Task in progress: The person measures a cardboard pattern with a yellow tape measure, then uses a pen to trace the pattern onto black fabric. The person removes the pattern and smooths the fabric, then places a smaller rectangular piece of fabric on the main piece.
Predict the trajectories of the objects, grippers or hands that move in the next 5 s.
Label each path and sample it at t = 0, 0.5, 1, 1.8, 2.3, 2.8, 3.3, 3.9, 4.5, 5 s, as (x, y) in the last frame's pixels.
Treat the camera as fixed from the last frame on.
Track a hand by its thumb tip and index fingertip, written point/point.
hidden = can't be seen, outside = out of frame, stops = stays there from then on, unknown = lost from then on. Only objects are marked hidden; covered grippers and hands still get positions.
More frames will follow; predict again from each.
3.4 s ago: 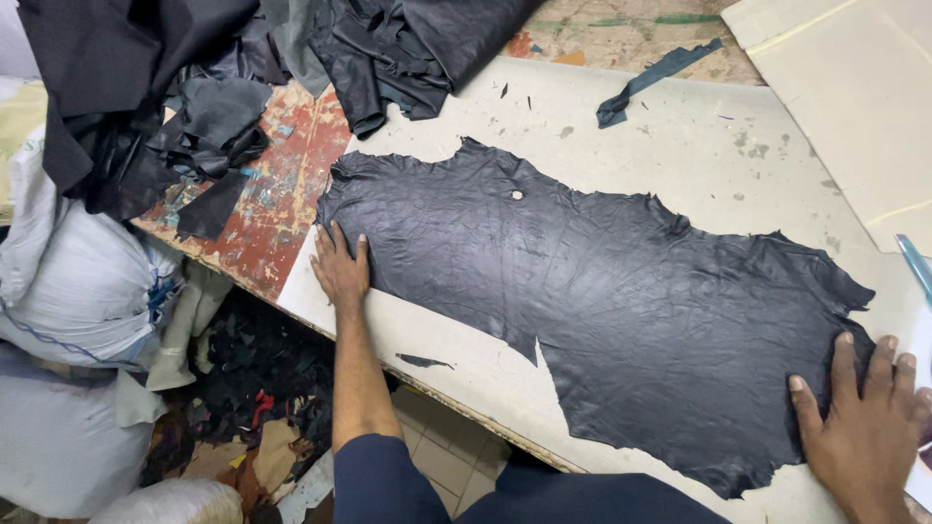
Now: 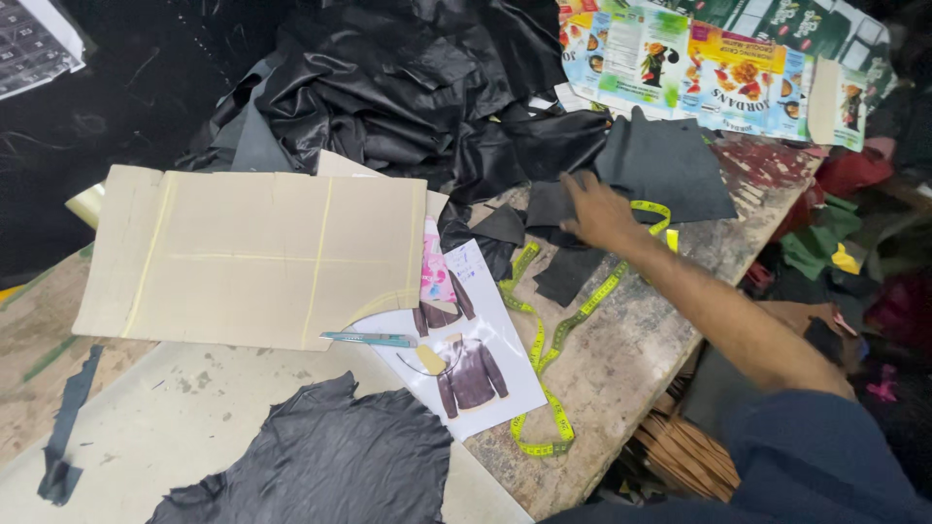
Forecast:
rectangular dark fabric piece: (568, 255) (622, 70) (560, 63) (468, 492) outside outside outside outside outside outside
right hand: (564, 229)/(564, 178) (702, 9)/(699, 4) outside outside/(504, 500) outside outside outside outside outside outside

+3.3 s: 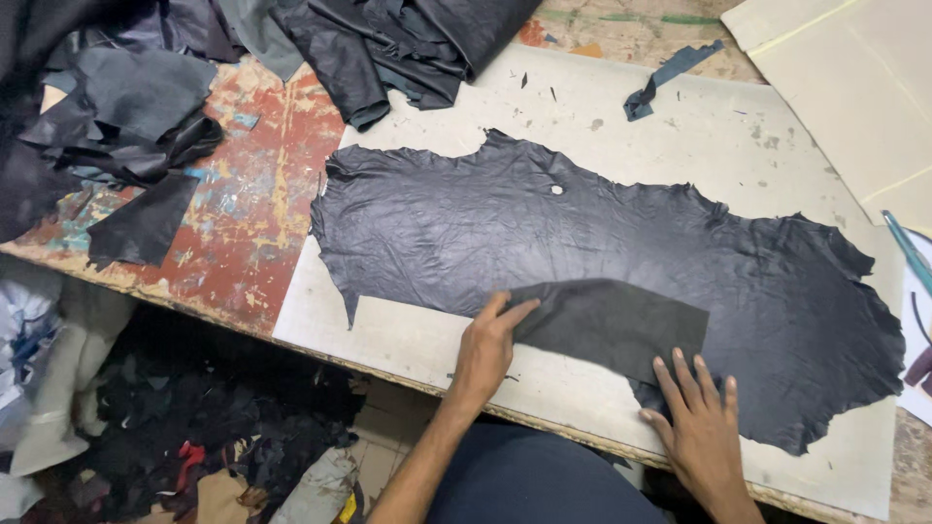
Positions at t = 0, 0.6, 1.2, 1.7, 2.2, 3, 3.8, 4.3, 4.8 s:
rectangular dark fabric piece: (609, 329) (541, 365) (536, 360) (511, 318) (459, 262) (476, 269) (473, 275) (471, 273) (481, 276)
left hand: (506, 323)/(531, 297) (443, 351)/(463, 321) (441, 351)/(444, 330) (411, 313)/(419, 284) (356, 247)/(357, 221) (488, 282)/(434, 241) (491, 284)/(428, 237) (493, 289)/(430, 239) (500, 291)/(437, 241)
right hand: (643, 413)/(661, 362) (592, 442)/(599, 394) (591, 424)/(585, 389) (554, 381)/(560, 337) (521, 302)/(509, 270) (528, 319)/(522, 287) (591, 330)/(581, 307) (553, 376)/(558, 332) (560, 377)/(571, 336)

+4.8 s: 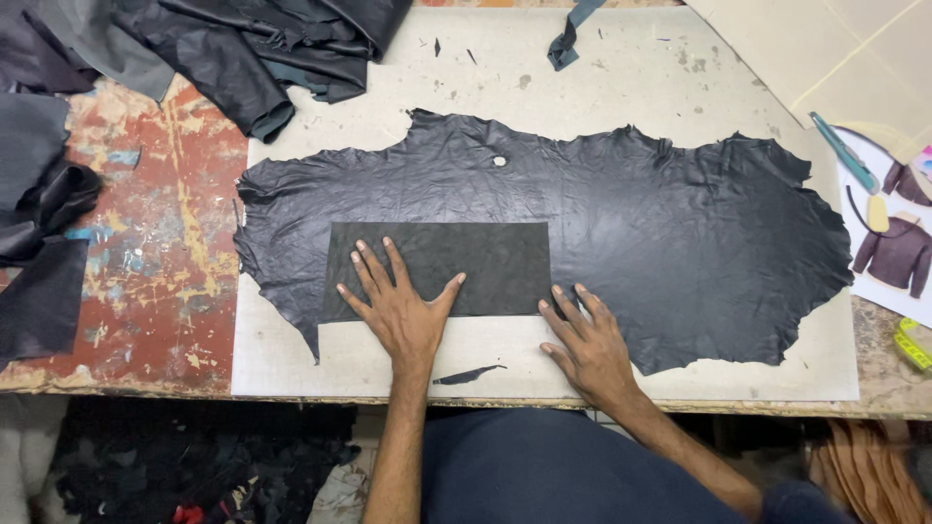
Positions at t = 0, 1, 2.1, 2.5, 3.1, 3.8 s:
left hand: (463, 277)/(383, 241) (447, 263)/(372, 237) (433, 259)/(360, 241) (432, 258)/(360, 241) (428, 261)/(359, 241) (522, 257)/(528, 217)
right hand: (544, 347)/(545, 304) (568, 321)/(541, 298) (552, 336)/(540, 302) (548, 344)/(537, 306) (585, 380)/(570, 362) (844, 156)/(852, 128)

